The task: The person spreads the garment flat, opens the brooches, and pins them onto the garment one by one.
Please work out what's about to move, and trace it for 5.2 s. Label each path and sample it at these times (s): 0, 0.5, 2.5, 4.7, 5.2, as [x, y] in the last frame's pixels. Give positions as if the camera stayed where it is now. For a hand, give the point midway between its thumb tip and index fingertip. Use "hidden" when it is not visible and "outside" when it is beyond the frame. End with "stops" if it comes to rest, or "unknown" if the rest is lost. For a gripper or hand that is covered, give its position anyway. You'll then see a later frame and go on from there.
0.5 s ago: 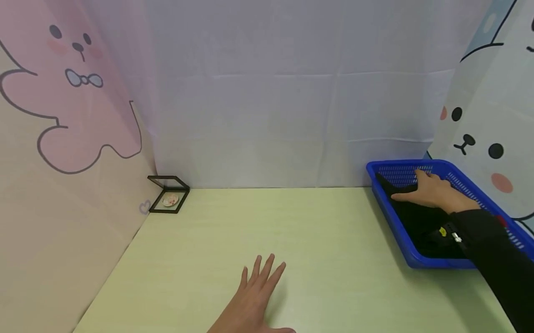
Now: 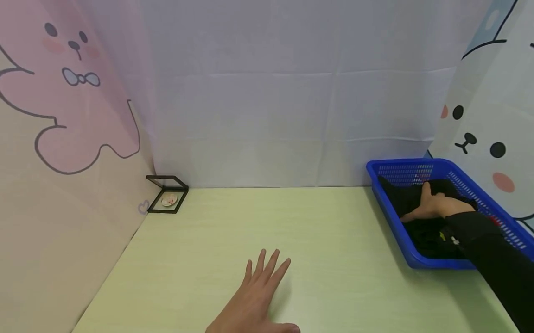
black garment: [430, 225] [431, 226] [432, 224] hidden [434, 213]
left hand: [294, 292] [325, 282] [417, 279] [416, 261] [412, 263]
right hand: [413, 202] [410, 207] [411, 212] unknown

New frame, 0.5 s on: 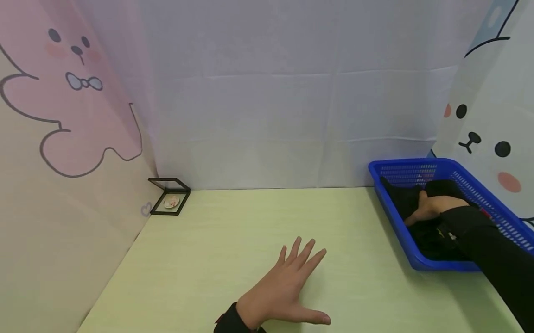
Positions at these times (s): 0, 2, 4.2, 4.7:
black garment: [431, 227] [432, 225] hidden [431, 212]
left hand: [326, 284] [421, 281] [419, 262] [415, 265]

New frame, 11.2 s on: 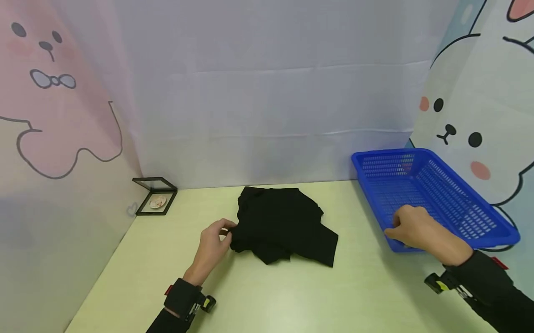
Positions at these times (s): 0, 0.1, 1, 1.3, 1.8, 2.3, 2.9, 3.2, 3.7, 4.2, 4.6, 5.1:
black garment: hidden [280, 226] [284, 229] [283, 231] [287, 236] [291, 246] [294, 244] [293, 241] [286, 232] [290, 235] [291, 239] [290, 235]

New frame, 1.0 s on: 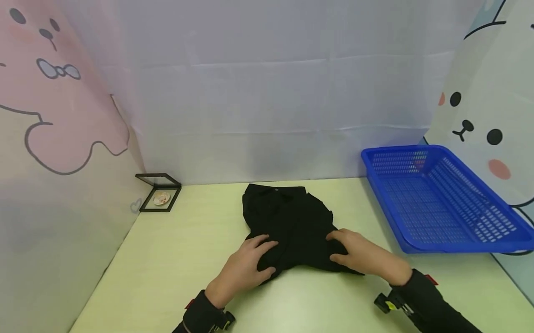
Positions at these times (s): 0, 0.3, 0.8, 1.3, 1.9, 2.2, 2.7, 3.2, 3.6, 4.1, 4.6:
black garment: [292, 229] [291, 231] [294, 236] [299, 247] [302, 245] [301, 242] [294, 233] [298, 235] [299, 240] [298, 236] [294, 243]
left hand: [273, 254] [262, 249] [242, 246] [233, 245] [265, 268] [275, 265] [283, 263] [286, 258] [285, 263] [282, 259] [267, 249]
right hand: [328, 250] [322, 259] [347, 267] [387, 288] [353, 273] [337, 258] [300, 249] [301, 264] [298, 248] [306, 247] [316, 245]

